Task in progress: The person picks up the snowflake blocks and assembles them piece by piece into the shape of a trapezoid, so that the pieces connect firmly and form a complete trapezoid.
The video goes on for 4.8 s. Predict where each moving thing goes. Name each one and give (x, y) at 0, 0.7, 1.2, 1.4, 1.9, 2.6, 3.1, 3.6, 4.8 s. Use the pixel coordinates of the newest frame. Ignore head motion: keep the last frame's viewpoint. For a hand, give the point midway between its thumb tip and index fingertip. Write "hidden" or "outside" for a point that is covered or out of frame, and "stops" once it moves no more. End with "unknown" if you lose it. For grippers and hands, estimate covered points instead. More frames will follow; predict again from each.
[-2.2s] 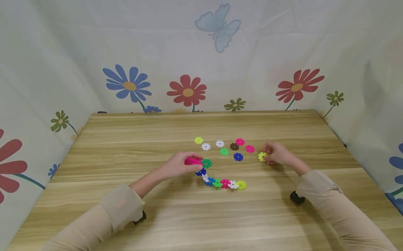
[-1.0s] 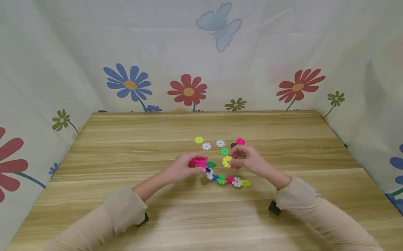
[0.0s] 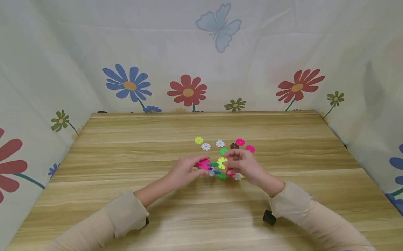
multicolored chain of snowflake blocks: (213, 172) (212, 173) (212, 175) (211, 174) (211, 173) (211, 173) (210, 172) (210, 175) (206, 181)
yellow snowflake block: (222, 163) (220, 164) (219, 166) (218, 165) (217, 163) (217, 164) (215, 164) (213, 165) (208, 170)
left hand: (206, 164) (204, 166) (203, 167) (203, 166) (204, 164) (203, 164) (203, 164) (210, 164) (202, 171)
right hand: (219, 160) (217, 161) (216, 163) (215, 162) (213, 159) (212, 160) (211, 160) (209, 160) (219, 143)

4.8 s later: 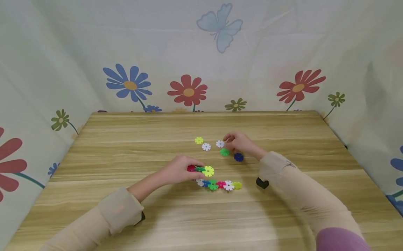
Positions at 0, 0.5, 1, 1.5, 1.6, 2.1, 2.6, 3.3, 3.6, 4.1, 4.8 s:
white snowflake block: (220, 144) (220, 144) (222, 144) (223, 147) (223, 149) (220, 162) (218, 166) (217, 169) (216, 170) (213, 167) (213, 167)
right hand: (220, 143) (214, 143) (217, 143) (219, 145) (218, 147) (216, 160) (215, 163) (213, 167) (210, 169) (209, 165) (228, 148)

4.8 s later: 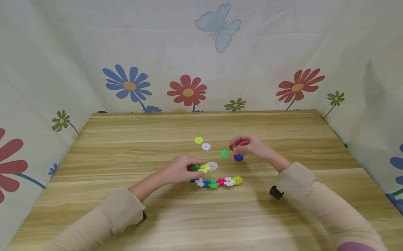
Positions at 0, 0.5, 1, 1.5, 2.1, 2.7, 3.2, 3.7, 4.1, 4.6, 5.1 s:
multicolored chain of snowflake blocks: (205, 182) (206, 182) (206, 181) (205, 181) (205, 179) (207, 176) (208, 175) (209, 176) (209, 177) (209, 174) (209, 173)
brown snowflake block: (232, 147) (232, 147) (233, 147) (234, 147) (233, 147) (226, 158) (224, 161) (223, 166) (222, 167) (221, 167) (217, 165)
left hand: (203, 168) (203, 168) (203, 167) (203, 167) (203, 165) (204, 165) (205, 167) (206, 170) (205, 170) (206, 169) (211, 166)
right hand: (227, 147) (231, 146) (229, 146) (231, 146) (229, 146) (222, 155) (219, 159) (219, 162) (218, 163) (218, 162) (214, 161)

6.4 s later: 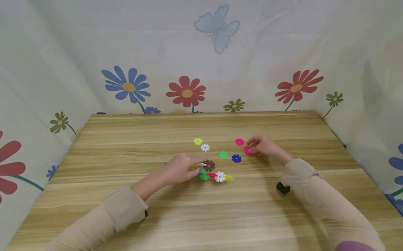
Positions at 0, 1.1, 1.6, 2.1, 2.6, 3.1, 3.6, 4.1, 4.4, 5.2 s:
multicolored chain of snowflake blocks: (204, 174) (204, 174) (204, 175) (205, 175) (205, 176) (204, 176) (205, 176) (204, 177) (203, 178) (203, 182)
pink snowflake block: (248, 150) (248, 151) (240, 150) (231, 157) (223, 163) (221, 165) (219, 165) (217, 165) (215, 162) (215, 159)
left hand: (202, 163) (203, 165) (204, 167) (206, 166) (206, 165) (206, 166) (207, 166) (207, 167) (209, 164) (211, 163)
right hand: (243, 147) (242, 149) (235, 148) (226, 155) (219, 161) (216, 165) (215, 164) (212, 165) (211, 162) (211, 154)

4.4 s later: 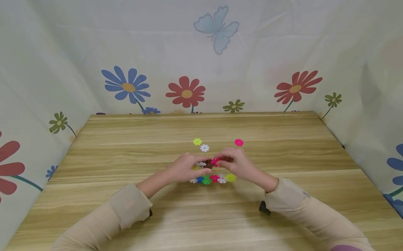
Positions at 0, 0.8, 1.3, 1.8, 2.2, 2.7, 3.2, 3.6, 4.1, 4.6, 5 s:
multicolored chain of snowflake blocks: (203, 178) (203, 182) (200, 183) (199, 186) stops
dark blue snowflake block: (236, 159) (236, 159) (236, 159) (236, 159) (236, 159) (235, 159) (235, 159) (235, 158) (236, 158) (237, 157) (234, 148)
right hand: (210, 162) (210, 155) (224, 145) (231, 152) (232, 155) (231, 157) (230, 157) (230, 157) (232, 157) (232, 154) (229, 146)

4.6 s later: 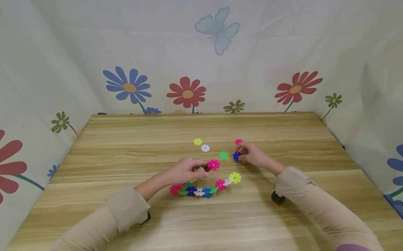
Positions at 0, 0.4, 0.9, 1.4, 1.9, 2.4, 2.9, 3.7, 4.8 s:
multicolored chain of snowflake blocks: (199, 188) (198, 188) (199, 186) (203, 179) (208, 174) (210, 172) (209, 172) (206, 167) (200, 176)
pink snowflake block: (213, 165) (212, 164) (213, 162) (215, 162) (216, 165) (216, 168) (214, 169) (211, 166) (205, 161)
dark blue snowflake block: (237, 157) (234, 148) (228, 153) (225, 157) (226, 161) (225, 163) (223, 164) (218, 163) (213, 159)
right hand: (233, 155) (229, 146) (223, 150) (220, 153) (220, 157) (220, 160) (218, 161) (214, 158) (219, 152)

